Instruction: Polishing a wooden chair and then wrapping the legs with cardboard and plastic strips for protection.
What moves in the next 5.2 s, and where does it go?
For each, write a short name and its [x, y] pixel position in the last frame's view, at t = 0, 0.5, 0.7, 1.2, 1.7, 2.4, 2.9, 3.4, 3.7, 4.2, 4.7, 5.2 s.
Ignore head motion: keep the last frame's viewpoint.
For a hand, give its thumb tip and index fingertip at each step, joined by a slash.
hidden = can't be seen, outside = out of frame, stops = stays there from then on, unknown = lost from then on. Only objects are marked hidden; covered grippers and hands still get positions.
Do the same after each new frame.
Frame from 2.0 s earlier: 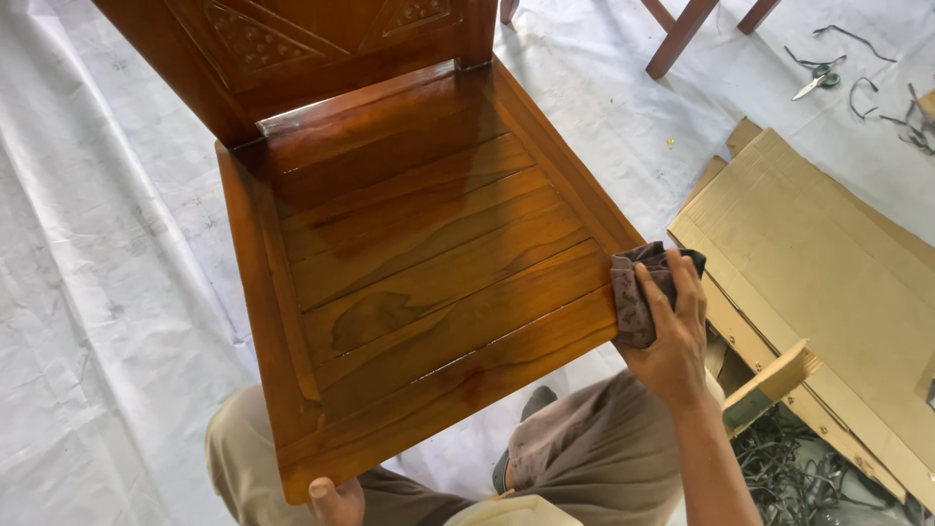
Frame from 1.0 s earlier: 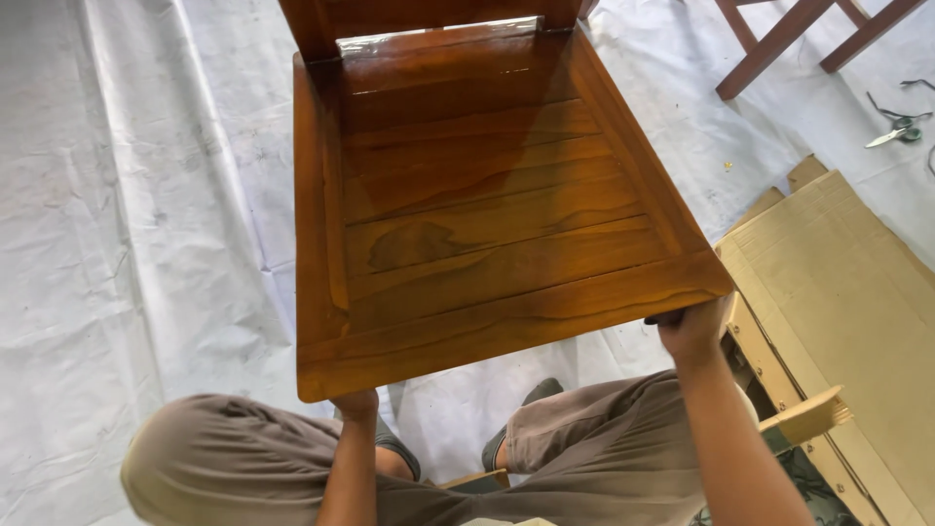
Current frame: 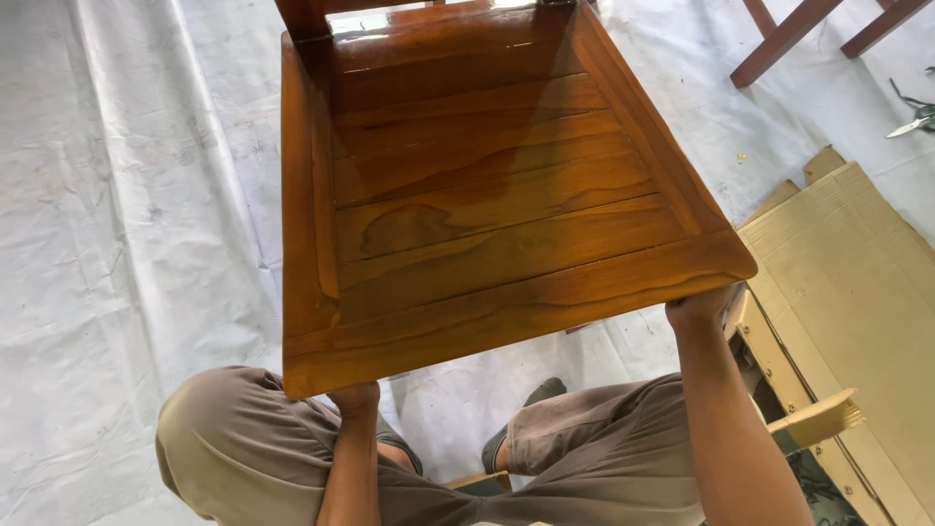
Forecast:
polished wooden chair: [482, 183] [481, 166] [482, 150] [488, 135] [503, 103] [504, 90] [509, 83] [451, 99] stops
dark brown polishing cloth: hidden hidden hidden hidden [692, 203] [780, 146] [604, 176] [731, 182] [776, 277] [766, 454] [715, 497] [714, 491]
left hand: [344, 351]/[329, 328] [362, 341]/[343, 322] [361, 322]/[344, 306] [372, 306]/[371, 297] [361, 265]/[371, 265] [351, 259]/[365, 258] [359, 257]/[361, 253] [398, 303]/[403, 303] [491, 305]/[495, 307] [610, 348]/[606, 354] [650, 358]/[646, 360] [667, 368]/[662, 371]
right hand: [727, 246]/[711, 233] [726, 222]/[704, 203] [726, 208]/[701, 192] [745, 165]/[717, 149] [752, 142]/[729, 133] [768, 158]/[776, 137] [581, 208]/[587, 177] [727, 194]/[735, 192] [783, 283]/[805, 272] [802, 452]/[812, 448] [763, 516]/[764, 504] [767, 493]/[779, 484]

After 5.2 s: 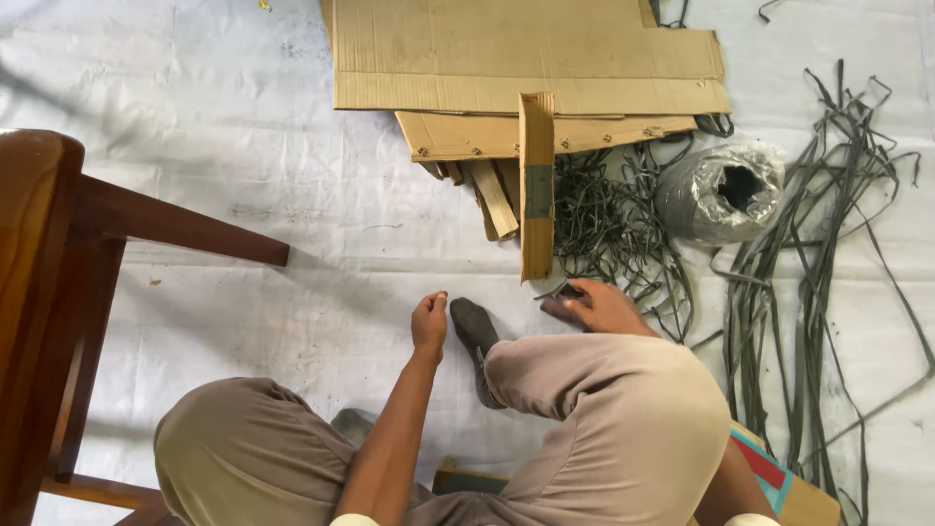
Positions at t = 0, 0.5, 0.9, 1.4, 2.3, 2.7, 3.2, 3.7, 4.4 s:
folded cardboard strip with grey tape: [536, 187] [540, 154] [608, 153] [525, 7] stops
large smooth tan cardboard sheet: [511, 44] [511, 44] [511, 44] [499, 7] [559, 74] [662, 59] [647, 48] [702, 29] [617, 52]
torn brown cardboard sheet with staples: [475, 134] [475, 134] [475, 134] [475, 134] [475, 134] [446, 46] [447, 49] [501, 30] [406, 60]
left hand: [442, 295]/[446, 294] [434, 269]/[439, 268] [382, 150]/[380, 154] [356, 71]/[351, 70] [449, 136]/[451, 141] [428, 92]/[428, 103] [455, 118]/[413, 79] [448, 75]/[440, 41] [358, 182]/[361, 163]
right hand: [570, 302]/[572, 279] [514, 250]/[522, 217] [584, 230]/[597, 210] [517, 165]/[526, 160] [590, 115]/[601, 110] [663, 124]/[675, 117] [572, 141]/[569, 140] [675, 118]/[650, 109] [491, 125]/[487, 116]

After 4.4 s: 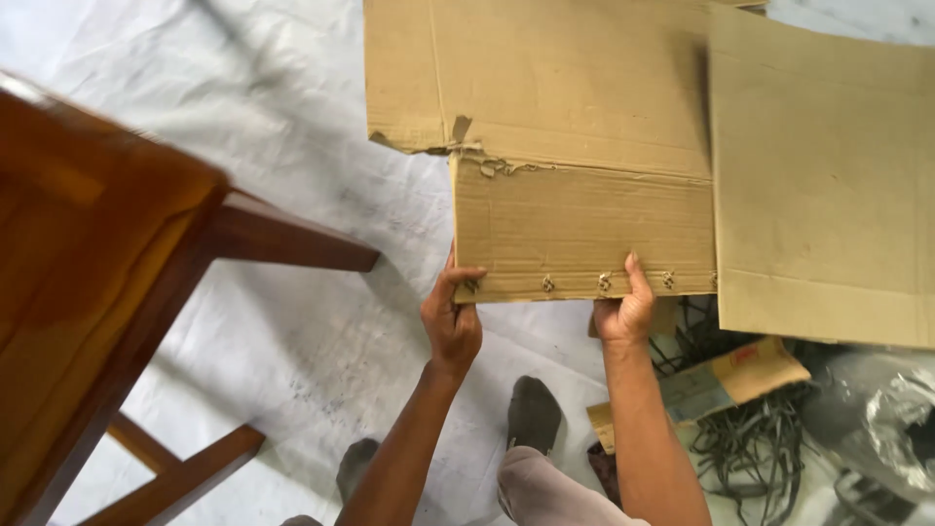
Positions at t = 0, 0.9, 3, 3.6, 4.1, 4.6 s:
polished wooden chair: [80, 278] [80, 278] outside outside [1, 227] [3, 240]
torn brown cardboard sheet with staples: [562, 124] [447, 166] [383, 340] [211, 412] [146, 453] [123, 471]
left hand: [465, 281]/[477, 270] outside outside unknown
right hand: [632, 254]/[630, 238] [546, 268]/[539, 252] [546, 321]/[567, 297] [411, 362]/[404, 351] [368, 397]/[370, 383] [354, 409]/[357, 399]

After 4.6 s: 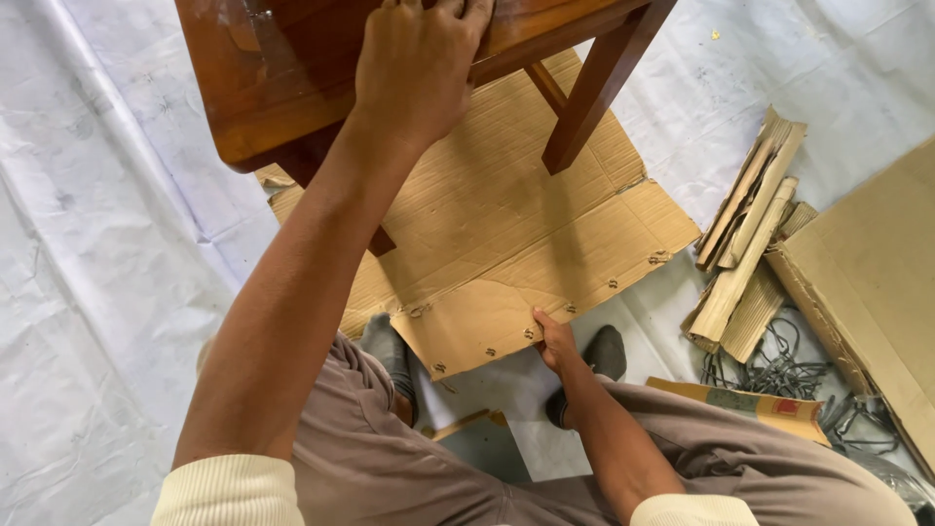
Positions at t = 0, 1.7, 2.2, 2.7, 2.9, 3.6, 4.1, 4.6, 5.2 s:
polished wooden chair: [409, 44] [418, 78] [421, 77] [424, 76] [424, 74] [453, 38] [455, 41] [464, 28] [477, 46]
torn brown cardboard sheet with staples: [482, 205] [399, 238] [396, 241] [388, 256] [438, 250] stops
left hand: [457, 56]/outside [341, 64]/[314, 52] unknown
right hand: [535, 306]/[533, 303] [422, 353]/[409, 361] [419, 381]/[422, 403] [427, 392]/[454, 418] [468, 397]/[479, 404] [734, 38]/[724, 25] outside/[709, 3] outside/[716, 9] outside/[732, 31]

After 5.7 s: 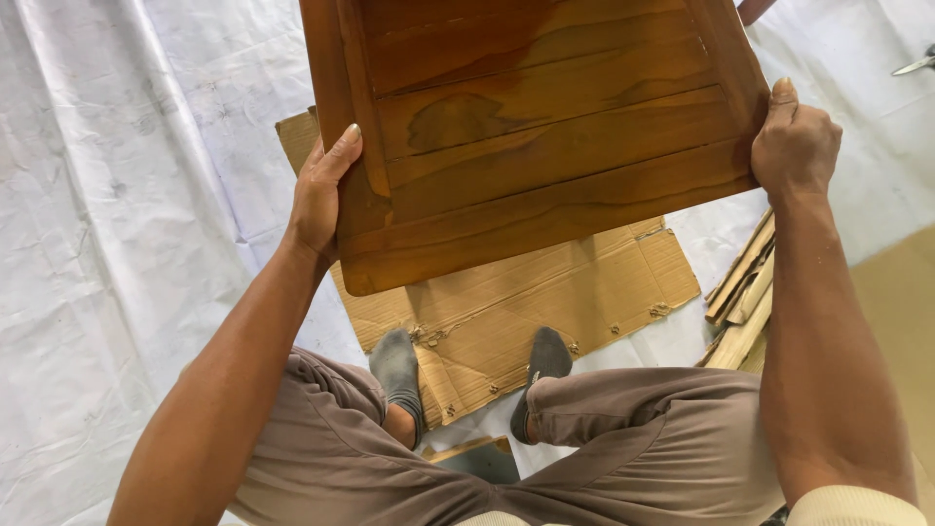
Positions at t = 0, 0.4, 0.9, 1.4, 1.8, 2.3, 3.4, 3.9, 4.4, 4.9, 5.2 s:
polished wooden chair: [533, 102] [540, 104] [556, 119] [609, 146] [631, 156] [627, 150] [668, 172] [684, 181] [633, 108] [593, 94] [576, 90]
left hand: [349, 129]/[368, 116] [353, 114]/[375, 106] [365, 152]/[379, 146] [411, 225]/[418, 197] [431, 258]/[432, 224] [399, 242]/[394, 192] [376, 179]/[354, 140] [369, 152]/[358, 148] [332, 154]/[334, 144] [349, 167]/[354, 156] [352, 188]/[364, 172]
right hand: [789, 83]/[771, 132] [791, 111]/[773, 153] [799, 105]/[784, 138] [837, 152]/[810, 174] [845, 174]/[816, 200] [829, 170]/[807, 213] unknown

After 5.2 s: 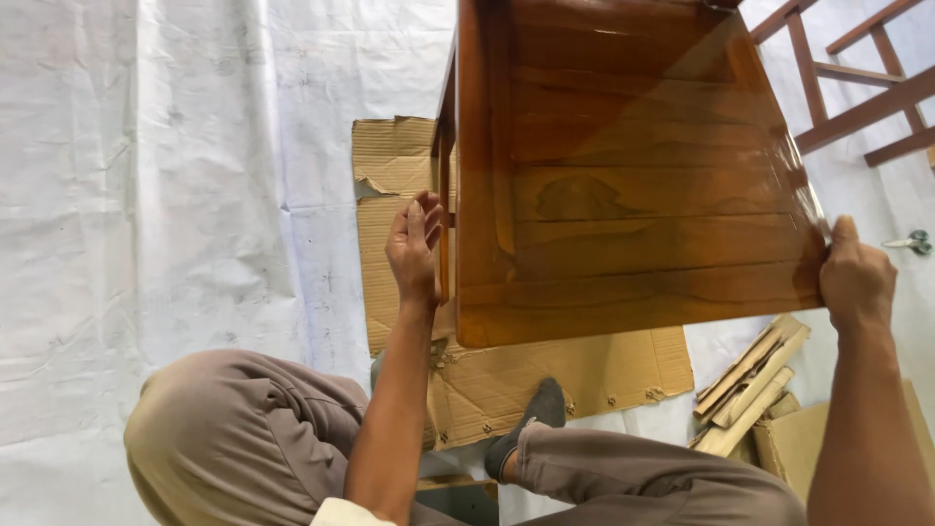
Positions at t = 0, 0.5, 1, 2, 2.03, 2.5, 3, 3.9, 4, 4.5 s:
polished wooden chair: [628, 161] [591, 140] [573, 154] [607, 131] [607, 131] [602, 107] stops
folded cardboard strip with grey tape: hidden hidden hidden hidden hidden hidden hidden [759, 519] [759, 519] outside
left hand: [415, 205]/[428, 192] [434, 264]/[438, 261] [409, 268]/[417, 263] [422, 204]/[431, 194] [417, 202]/[429, 194] [430, 186]/[446, 201] [497, 298]/[494, 286] [626, 406]/[626, 399] [639, 421]/[637, 413] [663, 492]/[671, 488]
right hand: [849, 221]/[830, 259] [832, 172]/[819, 207] [831, 164]/[819, 217] [878, 173]/[847, 200] [880, 176]/[848, 198] [867, 198]/[881, 181] [822, 203]/[885, 184] [879, 498]/[879, 497] outside outside

